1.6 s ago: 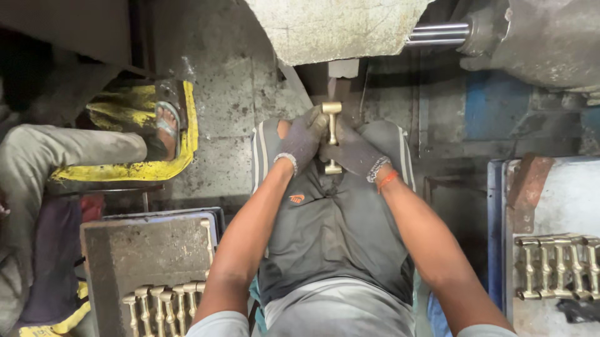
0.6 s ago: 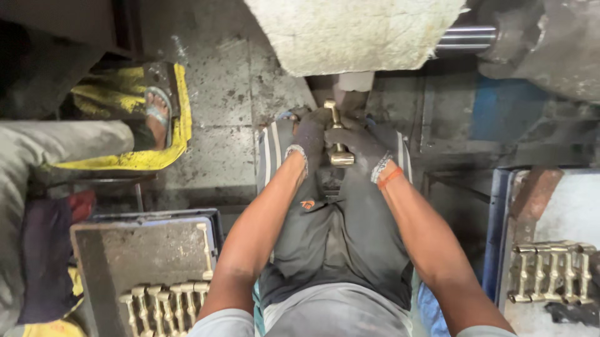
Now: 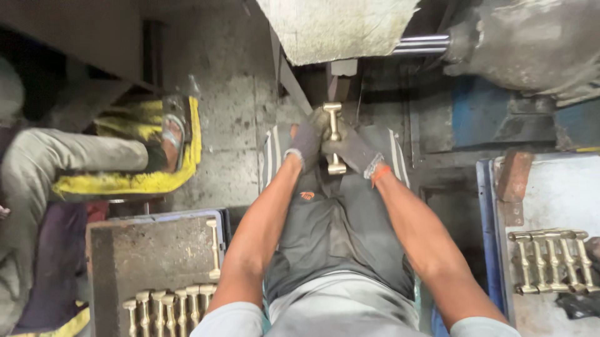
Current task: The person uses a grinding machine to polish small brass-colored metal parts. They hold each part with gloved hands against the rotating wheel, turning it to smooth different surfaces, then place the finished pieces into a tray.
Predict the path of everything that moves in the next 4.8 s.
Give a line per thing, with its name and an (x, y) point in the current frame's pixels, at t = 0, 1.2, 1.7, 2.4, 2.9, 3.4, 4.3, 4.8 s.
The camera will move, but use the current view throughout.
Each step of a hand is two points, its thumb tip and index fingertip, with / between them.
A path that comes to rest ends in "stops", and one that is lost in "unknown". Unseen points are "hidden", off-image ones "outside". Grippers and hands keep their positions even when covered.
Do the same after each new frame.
brass T-ended fitting: (335, 138) (333, 142) (334, 137) (333, 142) (378, 233) (372, 214) (498, 260) (472, 251)
left hand: (327, 121)/(336, 112) (326, 124)/(336, 124) (326, 127)/(332, 126) (328, 120)/(337, 111) (372, 239)/(398, 213) (371, 215)/(396, 191) (367, 191)/(374, 181) (359, 183)/(365, 173)
right hand: (325, 147)/(325, 140) (320, 149)/(319, 139) (321, 139)/(323, 137) (320, 149)/(325, 124) (351, 208)/(366, 184) (349, 211)/(363, 184) (495, 271)/(508, 260) (483, 258)/(483, 251)

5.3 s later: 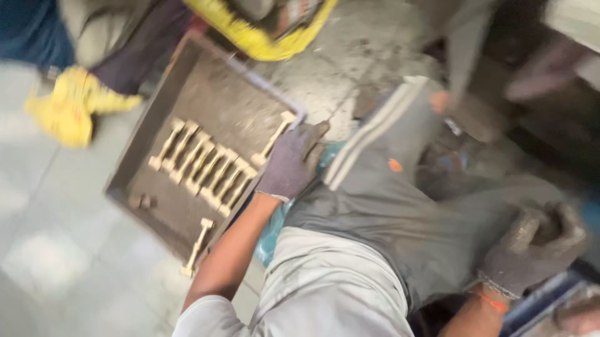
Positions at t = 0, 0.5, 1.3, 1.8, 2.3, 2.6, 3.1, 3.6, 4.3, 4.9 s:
brass T-ended fitting: (237, 191) (226, 139) (212, 149) (494, 92) (498, 59) (501, 53) (513, 71) (511, 64) (505, 70) (496, 67)
left hand: (318, 149)/(321, 130) (222, 142)/(223, 136) (232, 139)/(232, 134) (450, 61)/(465, 39) (496, 37)/(490, 33) (492, 38)/(469, 55) (479, 40)/(477, 34) (454, 99)/(463, 76) (481, 40)/(486, 37) (479, 28)/(461, 43)
right hand: (530, 222)/(554, 216) (439, 134)/(454, 115) (371, 130)/(378, 113) (444, 121)/(446, 105) (441, 91)/(443, 90) (458, 92)/(449, 80) (527, 88)/(488, 86) (516, 73)/(522, 62) (474, 113)/(511, 98) (491, 104)/(486, 95)

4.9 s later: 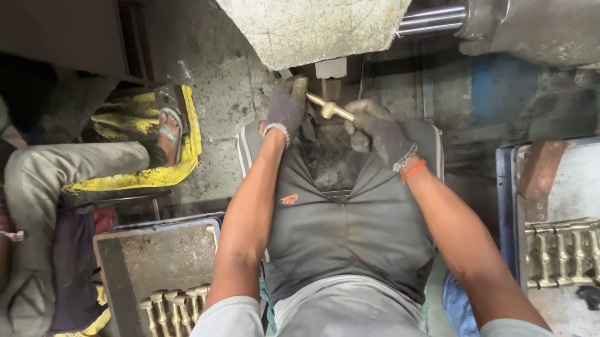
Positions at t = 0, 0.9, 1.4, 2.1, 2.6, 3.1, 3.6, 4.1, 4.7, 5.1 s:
brass T-ended fitting: (329, 109) (328, 113) (335, 111) (325, 117) (328, 114) (327, 129) (327, 113) (339, 113) (350, 121) (348, 120)
left hand: (304, 78)/(305, 90) (306, 132)/(308, 115) (307, 113)/(313, 129) (310, 94)/(312, 85) (311, 83)/(311, 84) (298, 145)/(294, 125) (320, 150)/(315, 126) (306, 128)/(301, 105) (314, 134)/(307, 108) (315, 125)/(310, 107)
right hand: (358, 118)/(350, 113) (354, 88)/(354, 85) (362, 87)/(361, 86) (319, 151)/(319, 137) (338, 134)/(318, 131) (372, 112)/(353, 107) (343, 86)/(338, 83) (369, 107)/(367, 96) (373, 111)/(373, 110) (372, 111)/(373, 112)

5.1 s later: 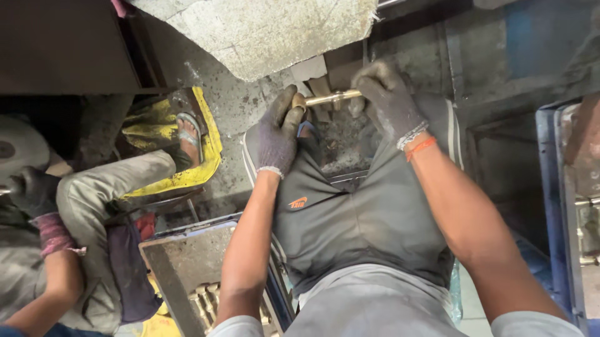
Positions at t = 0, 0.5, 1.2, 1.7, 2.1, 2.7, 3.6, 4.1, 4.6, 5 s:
brass T-ended fitting: (337, 96) (336, 96) (331, 94) (334, 95) (335, 100) (338, 95) (341, 88) (350, 183) (329, 107) (321, 115)
left hand: (301, 110)/(293, 90) (297, 104)/(297, 98) (289, 100)/(294, 108) (293, 92)/(307, 108) (297, 129)/(286, 100) (302, 113)/(298, 99) (299, 86)/(310, 99) (313, 178)/(309, 148) (293, 131)/(280, 103) (295, 135)/(279, 116)
right hand: (361, 81)/(363, 81) (356, 76)/(359, 78) (346, 77)/(352, 71) (350, 82)/(360, 77) (357, 85)/(360, 81) (360, 85)/(367, 78) (356, 72)/(364, 68) (358, 202)/(345, 168) (350, 91)/(351, 85) (340, 100)/(339, 97)

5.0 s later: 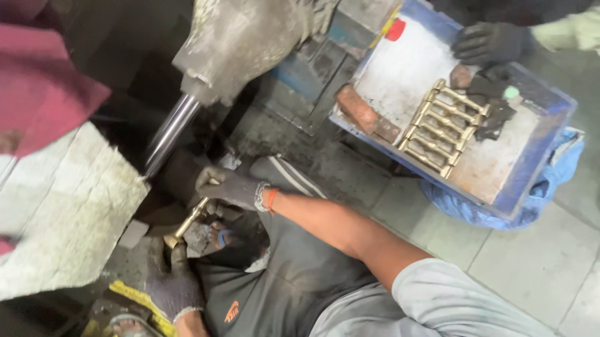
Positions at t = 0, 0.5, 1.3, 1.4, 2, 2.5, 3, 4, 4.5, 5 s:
brass T-ended fitting: (194, 214) (193, 221) (200, 214) (201, 211) (212, 193) (216, 201) (217, 196) (219, 195) (241, 243) (233, 231)
left hand: (180, 246)/(161, 240) (170, 251)/(162, 245) (170, 236)/(177, 241) (176, 231)/(175, 235) (186, 226)/(188, 216) (203, 238)/(178, 224) (197, 226)/(189, 217) (186, 209)/(202, 206) (196, 249)/(204, 229) (209, 222)/(215, 207)
right hand: (199, 194)/(200, 192) (196, 205)/(200, 201) (201, 194)/(204, 190) (206, 189)/(207, 185) (220, 175)/(220, 171) (225, 180)/(222, 176) (225, 179)/(226, 173) (219, 185)/(221, 178) (240, 260)/(234, 250) (234, 247)/(229, 242)

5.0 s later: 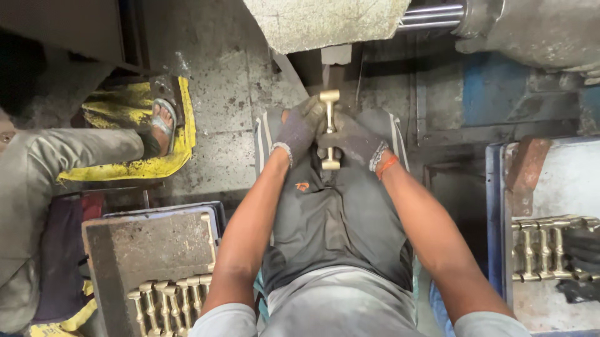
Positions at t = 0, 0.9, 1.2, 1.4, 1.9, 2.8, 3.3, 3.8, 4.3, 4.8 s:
brass T-ended fitting: (330, 130) (329, 119) (330, 123) (326, 122) (331, 131) (333, 109) (333, 106) (333, 128) (343, 153) (330, 126)
left hand: (324, 105)/(334, 100) (323, 101)/(331, 102) (322, 105)/(332, 101) (320, 99)/(330, 99) (328, 112)/(325, 94) (323, 98)/(333, 97) (325, 99)/(335, 100) (332, 111)/(338, 94) (329, 145)/(326, 117) (322, 107)/(330, 101)
right hand: (320, 142)/(318, 136) (321, 121)/(321, 118) (322, 116)/(322, 115) (314, 127)/(315, 122) (316, 142)/(320, 128) (320, 121)/(319, 118) (321, 118)/(322, 116) (325, 137)/(328, 111) (325, 166)/(326, 151) (319, 136)/(315, 122)

